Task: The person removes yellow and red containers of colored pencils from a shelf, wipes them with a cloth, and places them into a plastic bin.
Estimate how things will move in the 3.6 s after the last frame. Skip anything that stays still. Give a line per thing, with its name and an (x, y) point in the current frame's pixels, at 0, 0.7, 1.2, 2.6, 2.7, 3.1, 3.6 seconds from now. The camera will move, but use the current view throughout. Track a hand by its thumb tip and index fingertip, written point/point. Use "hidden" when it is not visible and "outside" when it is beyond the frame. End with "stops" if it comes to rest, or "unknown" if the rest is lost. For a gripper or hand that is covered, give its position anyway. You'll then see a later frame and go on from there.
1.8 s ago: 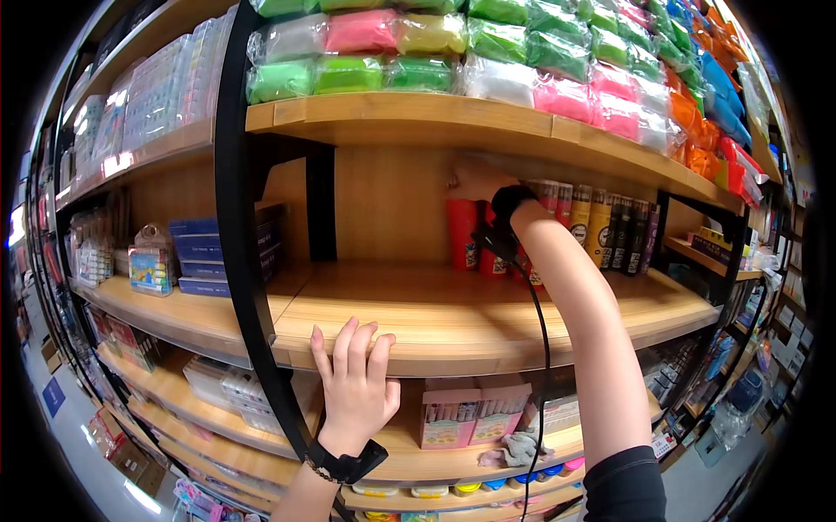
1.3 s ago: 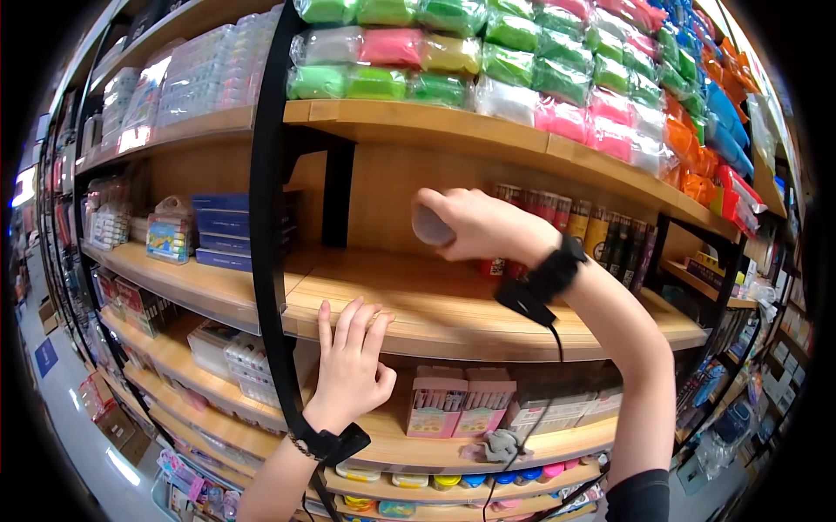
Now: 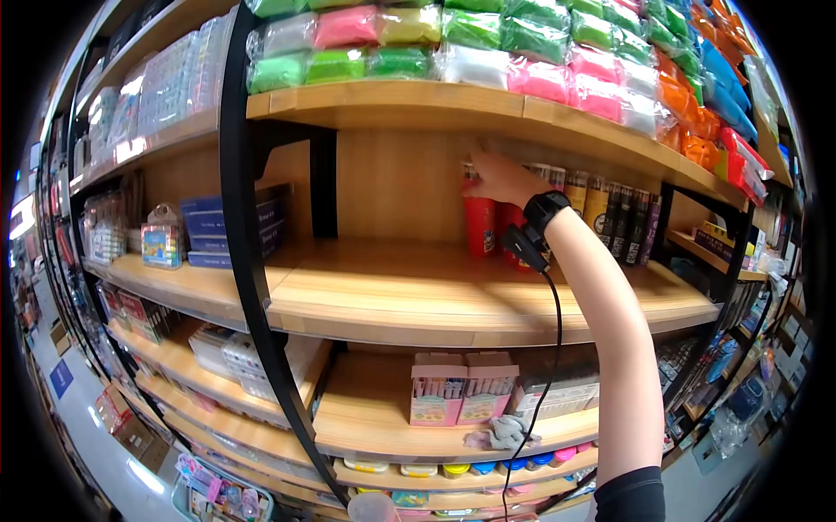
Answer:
wide red pencil tube: (374, 509) outside outside outside outside outside outside
wide red pencil tube: (479, 218) (464, 222) outside outside stops
left hand: outside/(392, 521) outside/(343, 515) outside outside outside outside outside
right hand: (463, 198)/(454, 158) (462, 281)/(451, 204) outside/(259, 513) outside stops

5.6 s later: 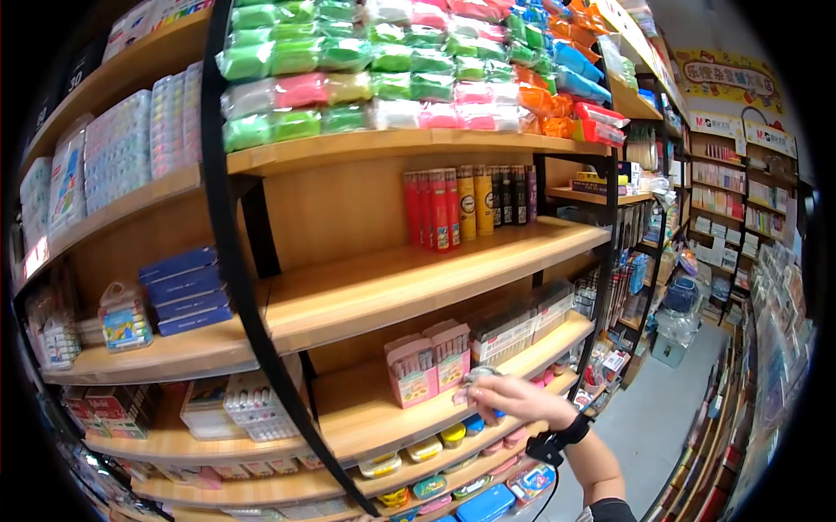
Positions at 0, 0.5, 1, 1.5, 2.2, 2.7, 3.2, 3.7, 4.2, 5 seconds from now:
slim red pencil tube: (440, 211) (440, 211) (440, 211) (440, 211) (440, 211) (440, 220) (429, 214) (417, 214) (462, 217) outside
slim red pencil tube: (427, 210) (427, 210) (427, 210) (427, 210) (427, 210) (431, 221) (421, 220) (410, 222) (456, 187) (326, 516)
slim red pencil tube: (452, 207) (452, 207) (452, 207) (452, 207) (468, 207) (484, 198) (482, 196) (471, 202) (491, 208) (529, 335)

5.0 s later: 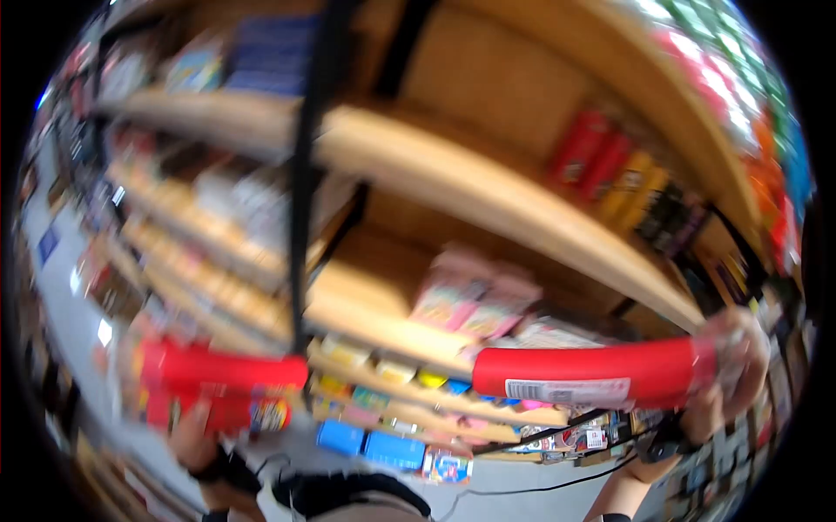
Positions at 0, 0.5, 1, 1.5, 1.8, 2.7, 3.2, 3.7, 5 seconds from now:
slim red pencil tube: (216, 410) (103, 454) (162, 472) (204, 467) (216, 465) (228, 462) stops
slim red pencil tube: (219, 367) (95, 438) (159, 466) (200, 465) (212, 463) (225, 458) stops
slim red pencil tube: (607, 375) (239, 436) (229, 438) (222, 443) (221, 442) (220, 440) (218, 440) (227, 446) (211, 442)
right hand: (689, 402)/(725, 348) (244, 434)/(239, 420) (231, 432)/(229, 426) (228, 447)/(221, 443) (228, 446)/(221, 445) (230, 445)/(223, 442) (229, 444)/(221, 441) (241, 451)/(234, 448) (229, 451)/(217, 450)

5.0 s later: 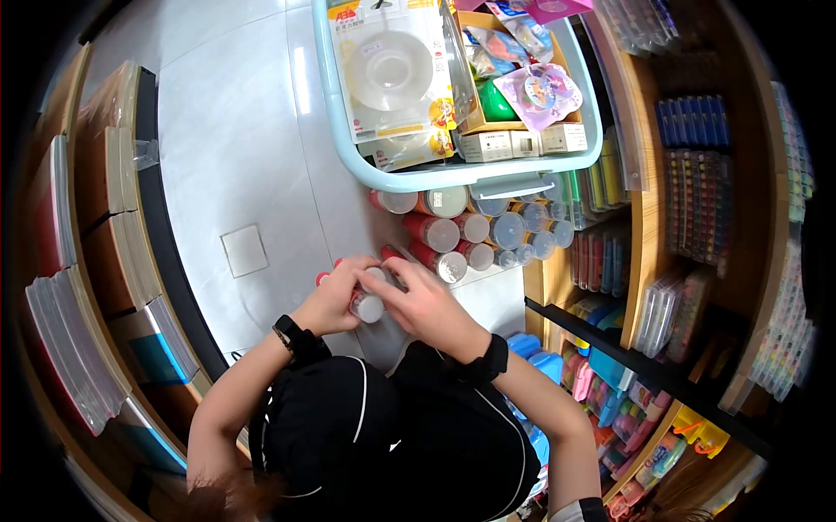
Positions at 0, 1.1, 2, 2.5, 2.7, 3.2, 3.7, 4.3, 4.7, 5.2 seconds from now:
slim red pencil tube: (364, 305) (385, 230) (392, 225) stops
slim red pencil tube: (372, 277) (406, 230) (414, 227) stops
slim red pencil tube: (392, 256) (392, 256) (392, 256) (392, 256) (392, 256) (407, 269) (401, 254) stops
slim red pencil tube: hidden (421, 296) (421, 296) (421, 296) (423, 296) (425, 287) (418, 257) stops
left hand: (369, 305)/(378, 264) (381, 235)/(377, 213) (385, 237)/(377, 212) (385, 241)/(375, 214) (369, 255)/(369, 230) (407, 290)/(411, 263) (400, 269)/(397, 243) (400, 264)/(385, 241) (402, 265)/(378, 239) (404, 268)/(387, 240)
right hand: (399, 302)/(368, 275) (406, 239)/(408, 219) (418, 240)/(417, 216) (428, 272)/(430, 253) (428, 316)/(432, 294) (428, 302)/(431, 278) (422, 272)/(426, 249) (420, 264)/(425, 251) (423, 273)/(428, 266) (422, 281)/(422, 272)

